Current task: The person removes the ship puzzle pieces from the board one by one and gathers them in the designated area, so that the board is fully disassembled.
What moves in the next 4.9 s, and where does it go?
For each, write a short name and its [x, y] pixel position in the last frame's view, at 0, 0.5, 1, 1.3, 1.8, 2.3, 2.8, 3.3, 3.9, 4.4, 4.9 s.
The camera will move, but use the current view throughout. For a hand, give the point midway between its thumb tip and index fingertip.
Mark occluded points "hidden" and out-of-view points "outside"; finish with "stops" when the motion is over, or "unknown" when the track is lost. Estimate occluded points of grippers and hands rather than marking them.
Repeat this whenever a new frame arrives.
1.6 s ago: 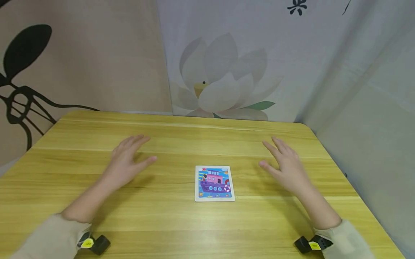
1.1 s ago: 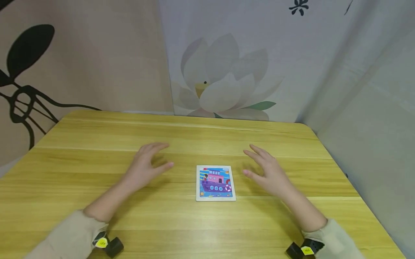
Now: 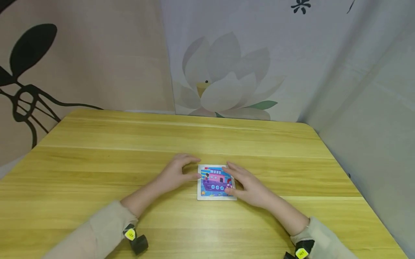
blue striped puzzle piece with red flag: [206, 172] [206, 172] [206, 172] [206, 172] [206, 172] [206, 172] [206, 172] [205, 172] [205, 170] [200, 169] [185, 166]
left hand: [197, 168] [202, 173] [202, 173] [202, 173] [203, 173] [202, 172] [202, 172] [203, 172] [200, 167] [196, 164] [181, 161]

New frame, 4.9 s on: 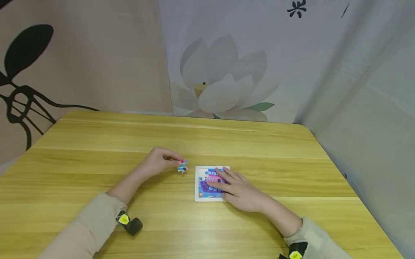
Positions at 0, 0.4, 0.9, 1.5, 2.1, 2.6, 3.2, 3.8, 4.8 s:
blue striped puzzle piece with red flag: [183, 167] [170, 168] [160, 168] [156, 168] [154, 168] [154, 168] [154, 169] hidden [153, 168]
left hand: [179, 162] [167, 163] [156, 163] [154, 164] [151, 167] [150, 168] [151, 164] [169, 164] [195, 169]

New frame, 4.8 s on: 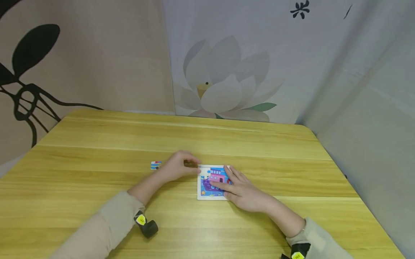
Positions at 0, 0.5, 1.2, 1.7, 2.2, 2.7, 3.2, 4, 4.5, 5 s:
blue and pink puzzle piece with windows: [215, 171] [215, 171] [215, 171] [215, 171] [215, 171] [216, 171] [216, 171] [214, 167] [205, 166] [191, 164]
left hand: [198, 168] [205, 172] [206, 173] [208, 172] [210, 171] [210, 171] [211, 169] [208, 164] [199, 164] [186, 161]

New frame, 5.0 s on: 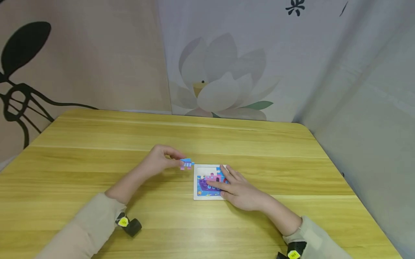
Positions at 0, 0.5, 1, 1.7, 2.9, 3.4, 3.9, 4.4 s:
blue and pink puzzle piece with windows: [187, 164] [176, 161] [170, 164] stops
left hand: [181, 161] [170, 160] [164, 162] [164, 163] [164, 163] [167, 158] [179, 162] [197, 166]

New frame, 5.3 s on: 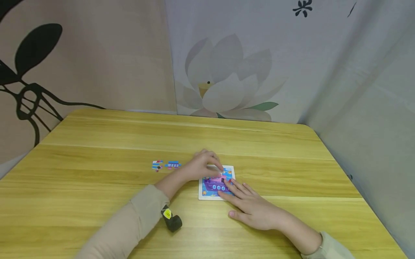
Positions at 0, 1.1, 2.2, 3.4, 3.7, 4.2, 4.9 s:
light blue puzzle piece with sun: [228, 172] [228, 172] [227, 172] [211, 167] [201, 165] [192, 165] [191, 166]
left hand: [218, 173] [220, 175] [222, 168] [207, 163] [198, 161] [189, 161] [188, 163]

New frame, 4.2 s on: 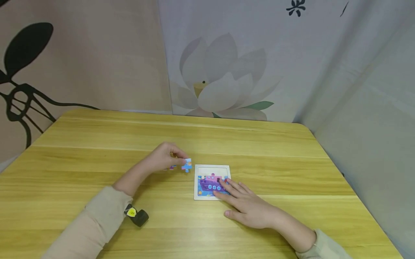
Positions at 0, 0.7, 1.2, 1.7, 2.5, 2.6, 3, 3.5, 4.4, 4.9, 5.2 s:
left hand: [184, 161] [183, 163] [183, 163] [183, 161] [193, 171] [194, 173] [198, 178] stops

